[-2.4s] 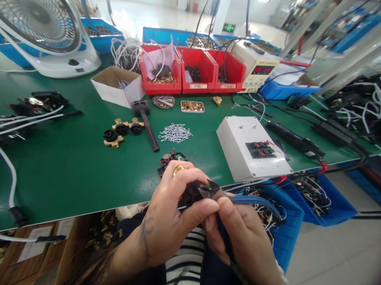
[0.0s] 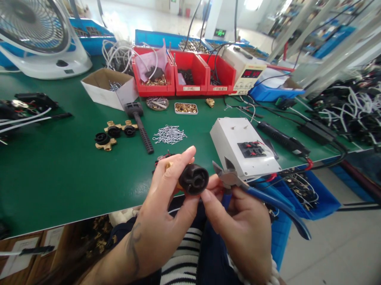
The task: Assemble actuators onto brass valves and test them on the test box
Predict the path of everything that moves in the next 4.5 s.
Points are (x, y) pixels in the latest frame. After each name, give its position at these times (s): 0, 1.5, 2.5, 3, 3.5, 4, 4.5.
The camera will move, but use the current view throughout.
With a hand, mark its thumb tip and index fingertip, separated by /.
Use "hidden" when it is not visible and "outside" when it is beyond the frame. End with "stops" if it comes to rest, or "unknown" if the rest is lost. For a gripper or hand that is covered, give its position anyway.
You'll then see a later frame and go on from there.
brass valve with black collar: (193, 180) hidden (179, 187) (204, 185) (213, 192) (180, 195) (176, 192)
black actuator with white cable: (163, 162) (163, 162) (163, 162) (163, 162) (171, 161) (159, 155) (163, 156)
blue-handled cutting pliers: (247, 190) (145, 201) (199, 154) stops
right hand: (200, 187)/(201, 191) (125, 210)/(128, 213) (193, 208)/(193, 170) (209, 198)/(208, 175) (222, 206)/(218, 182) (188, 200)/(179, 178) (185, 191)/(173, 177)

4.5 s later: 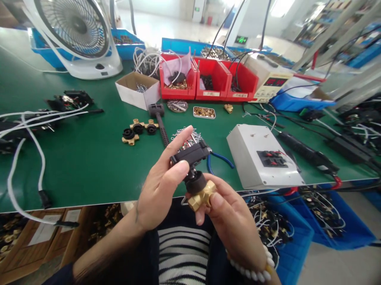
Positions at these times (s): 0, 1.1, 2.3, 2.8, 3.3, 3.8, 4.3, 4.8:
brass valve with black collar: (199, 190) (223, 200) (189, 177) (188, 174) (187, 173) (191, 177) stops
black actuator with white cable: (190, 155) (221, 170) (187, 162) (185, 160) (185, 159) (186, 162) stops
small metal retaining clip: hidden hidden hidden hidden (198, 150) (191, 164) stops
left hand: (182, 159)/(189, 130) (221, 204)/(213, 161) (191, 180)/(183, 154) (189, 178)/(180, 152) (189, 176)/(181, 152) (195, 179)/(187, 153) stops

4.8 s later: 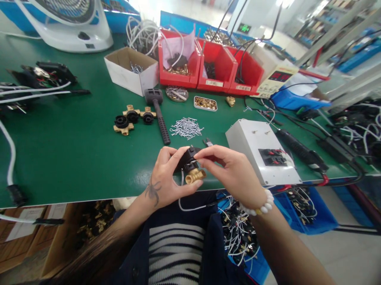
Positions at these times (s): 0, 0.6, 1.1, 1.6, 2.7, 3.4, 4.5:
blue-handled cutting pliers: (208, 144) (208, 144) (258, 144) (352, 132) (225, 161) hidden hidden
right hand: (200, 159)/(194, 160) (204, 157)/(218, 139) (256, 151)/(237, 148) (270, 150)/(269, 140) (234, 158)/(227, 150) unknown

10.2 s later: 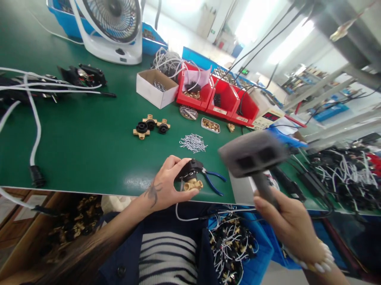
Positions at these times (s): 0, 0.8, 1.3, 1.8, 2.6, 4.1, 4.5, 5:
blue-handled cutting pliers: (212, 179) (212, 179) (212, 179) (212, 179) (229, 163) (257, 182) (211, 181) (242, 178)
dark gray mallet: (260, 176) (226, 177) (193, 114) (171, 122) stops
left hand: (196, 188)/(194, 161) (196, 188)/(195, 161) (195, 189)/(194, 161) (193, 188)/(193, 161) (199, 192)/(197, 163) (198, 192)/(188, 180) stops
right hand: (243, 194)/(249, 206) (240, 193)/(249, 207) (196, 125)/(196, 126) (173, 127)/(173, 122) (211, 176)/(212, 169) (236, 178)/(232, 174) (230, 180)/(222, 177) (231, 177)/(225, 174)

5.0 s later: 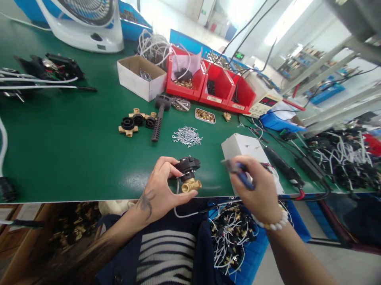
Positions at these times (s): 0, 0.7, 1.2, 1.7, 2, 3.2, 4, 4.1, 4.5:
brass valve with black collar: (191, 184) (191, 182) (190, 184) (190, 183) (190, 182) (191, 184) (204, 182) (213, 188) (233, 196)
black actuator with white cable: (188, 165) (188, 165) (188, 164) (188, 165) (188, 164) (188, 165) (202, 160) (214, 165) (235, 170)
blue-handled cutting pliers: (239, 171) (251, 168) (204, 177) (232, 167) (233, 167) (204, 178) (215, 175) hidden hidden
small metal retaining clip: (189, 174) (189, 174) (189, 173) (189, 173) (189, 172) hidden (201, 171) (212, 177) (234, 186)
left hand: (192, 188)/(180, 177) (192, 188)/(181, 176) (191, 189)/(180, 177) (191, 188)/(179, 176) (192, 189)/(179, 177) (192, 189)/(179, 178) (207, 189)/(198, 169) (220, 196)/(214, 174) (224, 182)/(234, 184)
right hand: (228, 170)/(222, 168) (231, 167)/(226, 165) (226, 171)/(218, 171) (227, 167)/(220, 165) (232, 167)/(224, 164) (225, 172)/(216, 171) (214, 171)/(212, 155) (222, 175)/(220, 152) (239, 185)/(239, 160)

